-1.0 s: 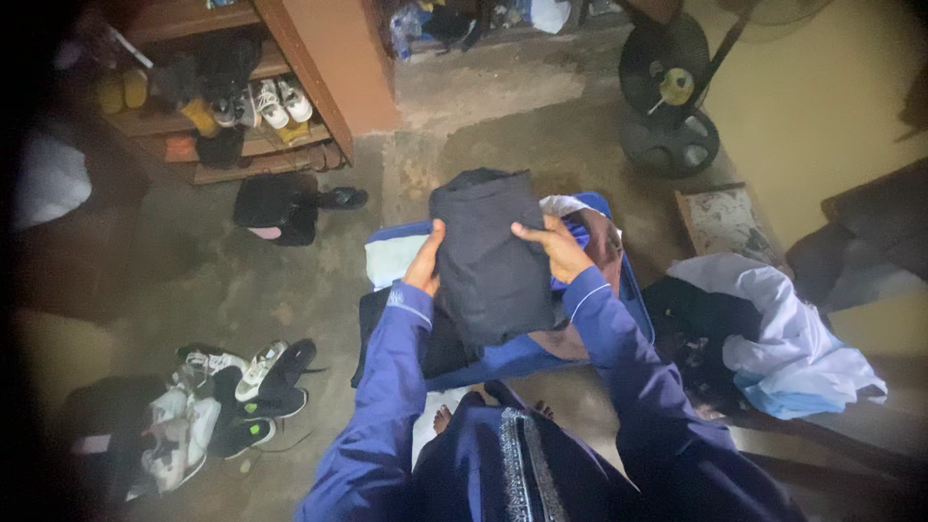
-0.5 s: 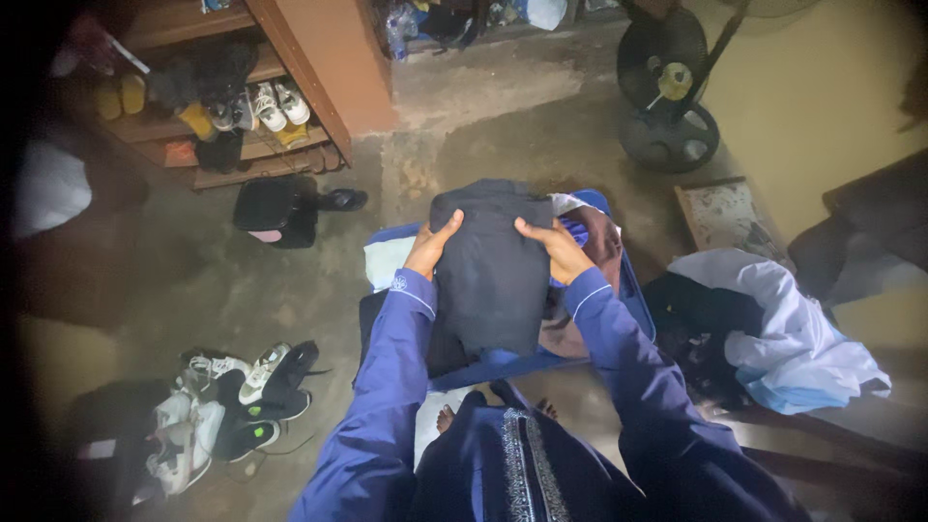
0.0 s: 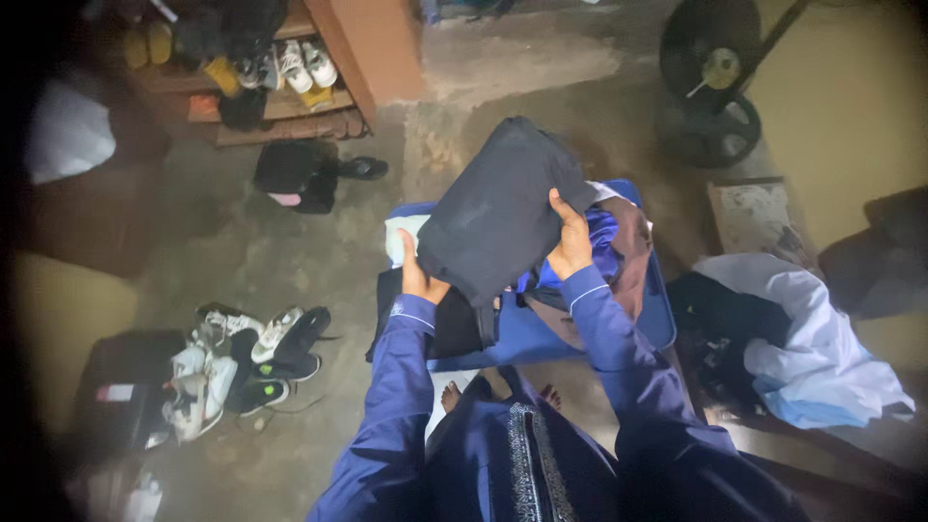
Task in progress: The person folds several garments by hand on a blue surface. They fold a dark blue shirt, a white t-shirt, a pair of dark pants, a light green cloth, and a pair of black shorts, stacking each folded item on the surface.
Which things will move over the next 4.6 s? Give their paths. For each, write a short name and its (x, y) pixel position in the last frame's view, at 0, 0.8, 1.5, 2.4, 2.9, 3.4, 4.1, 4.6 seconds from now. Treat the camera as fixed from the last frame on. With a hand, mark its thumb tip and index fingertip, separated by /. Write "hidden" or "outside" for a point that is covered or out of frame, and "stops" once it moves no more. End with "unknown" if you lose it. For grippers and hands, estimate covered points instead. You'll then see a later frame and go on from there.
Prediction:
folded dark gray garment: (500, 210) (419, 197) (439, 220) (434, 212) (409, 220) stops
shiny royal blue garment: (592, 246) (592, 246) (592, 246) (592, 246) (592, 246) (568, 221) (545, 238) (537, 243)
left hand: (399, 233)/(444, 225) (386, 219)/(384, 222) (417, 245)/(404, 230) (428, 250)/(428, 215) (450, 236)/(448, 218) (538, 229)/(538, 219) (548, 229)/(539, 220) (515, 231)/(497, 210)
right hand: (554, 196)/(545, 190) (479, 199)/(482, 199) (481, 228)/(493, 227) (432, 246)/(441, 216) (459, 242)/(454, 209) (561, 233)/(561, 208) (564, 251)/(569, 225) (591, 200)/(601, 209)

